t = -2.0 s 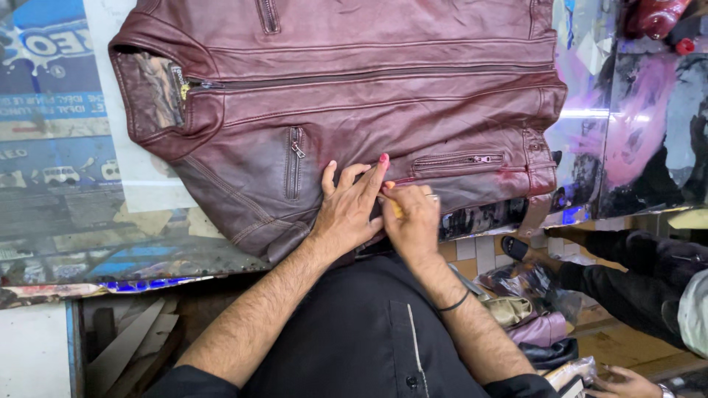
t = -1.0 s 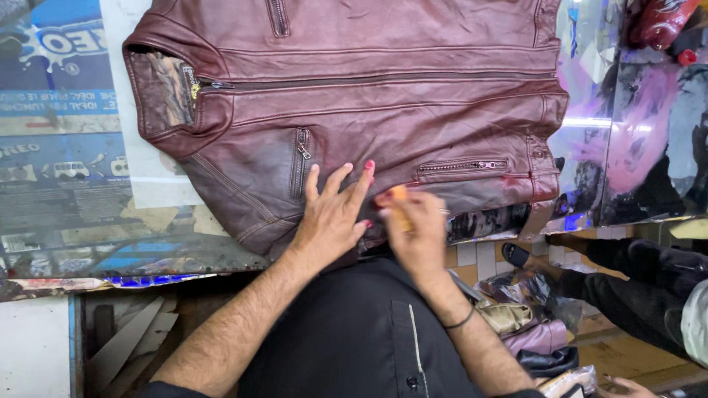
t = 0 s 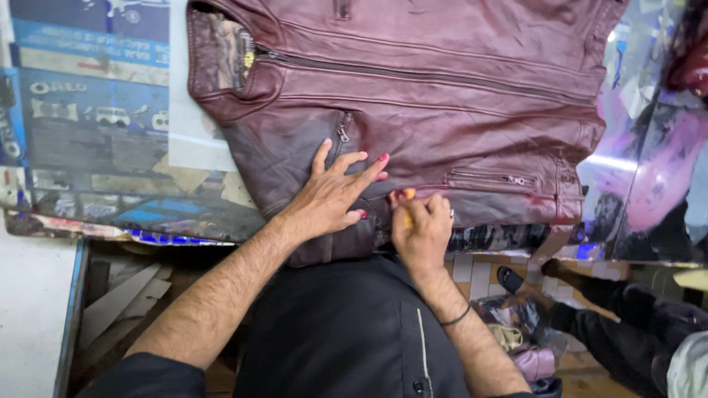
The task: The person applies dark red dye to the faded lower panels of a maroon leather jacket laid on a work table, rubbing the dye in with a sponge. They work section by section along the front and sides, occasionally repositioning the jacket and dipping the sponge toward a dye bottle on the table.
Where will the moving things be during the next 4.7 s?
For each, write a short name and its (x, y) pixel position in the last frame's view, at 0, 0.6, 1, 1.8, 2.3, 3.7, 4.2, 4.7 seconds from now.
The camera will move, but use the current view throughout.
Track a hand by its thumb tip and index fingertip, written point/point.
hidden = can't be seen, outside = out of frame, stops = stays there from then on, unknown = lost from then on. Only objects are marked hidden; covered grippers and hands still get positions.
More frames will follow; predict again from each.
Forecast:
orange sponge stained with dark red dye: (406, 201) (397, 198) (406, 196) (409, 190) (423, 189) (416, 190) (425, 196) (538, 212)
left hand: (360, 218)/(385, 155) (361, 219)/(385, 151) (357, 220)/(383, 151) (379, 220)/(382, 157) (379, 220)/(381, 155) (369, 221)/(377, 153) (368, 220)/(374, 158) (353, 220)/(351, 182)
right hand: (391, 201)/(395, 198) (384, 200)/(388, 197) (389, 199)/(392, 197) (399, 195)/(401, 192) (413, 190)/(418, 188) (411, 193)/(417, 190) (421, 195)/(428, 193) (543, 215)/(556, 205)

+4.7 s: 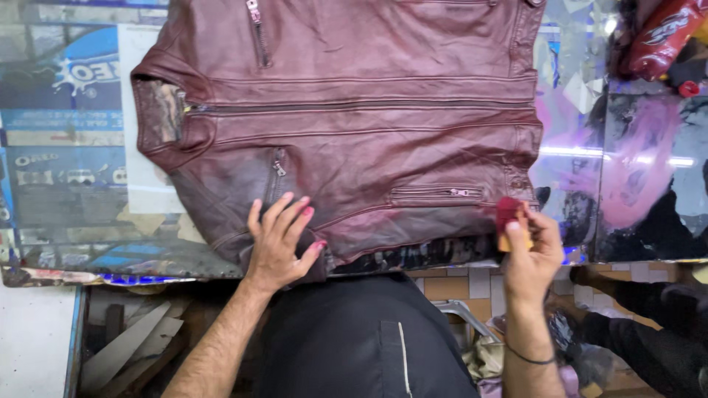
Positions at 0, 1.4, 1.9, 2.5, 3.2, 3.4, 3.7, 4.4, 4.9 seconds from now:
orange sponge stained with dark red dye: (509, 219) (614, 199) (608, 178) (511, 185) (286, 172) (271, 170) (280, 167) (225, 165) (231, 180)
left hand: (322, 245)/(310, 209) (289, 235)/(271, 215) (275, 213)/(267, 201) (291, 269)/(283, 256) (238, 173)/(244, 180) (243, 176)/(250, 181) (252, 182)/(261, 183) (249, 194)/(247, 181) (248, 199)/(247, 185)
right hand: (514, 222)/(526, 210) (608, 197)/(611, 180) (596, 151)/(610, 143) (542, 189)/(513, 171) (304, 190)/(294, 169) (289, 180)/(266, 169) (302, 178)/(278, 169) (239, 176)/(219, 167) (253, 185)/(226, 184)

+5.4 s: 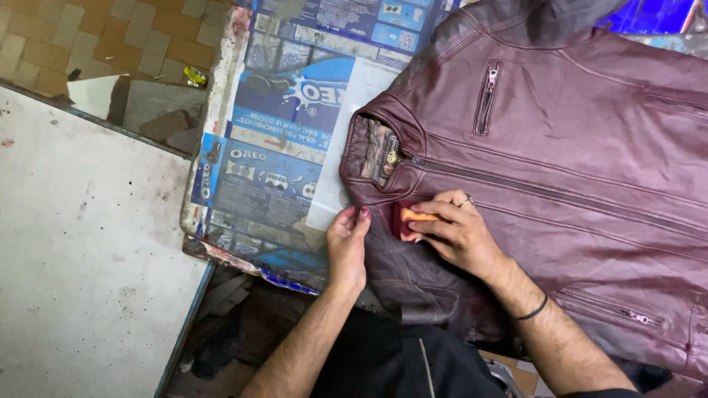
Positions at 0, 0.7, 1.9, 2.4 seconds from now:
orange sponge stained with dark red dye: (412, 221) (388, 240) (379, 229) (420, 254)
left hand: (365, 212)/(366, 205) (364, 207)/(364, 199) (364, 229)/(369, 225) (359, 232)/(359, 223)
right hand: (417, 239)/(411, 226) (409, 250)/(388, 245) (394, 239)/(378, 232) (435, 266)/(427, 261)

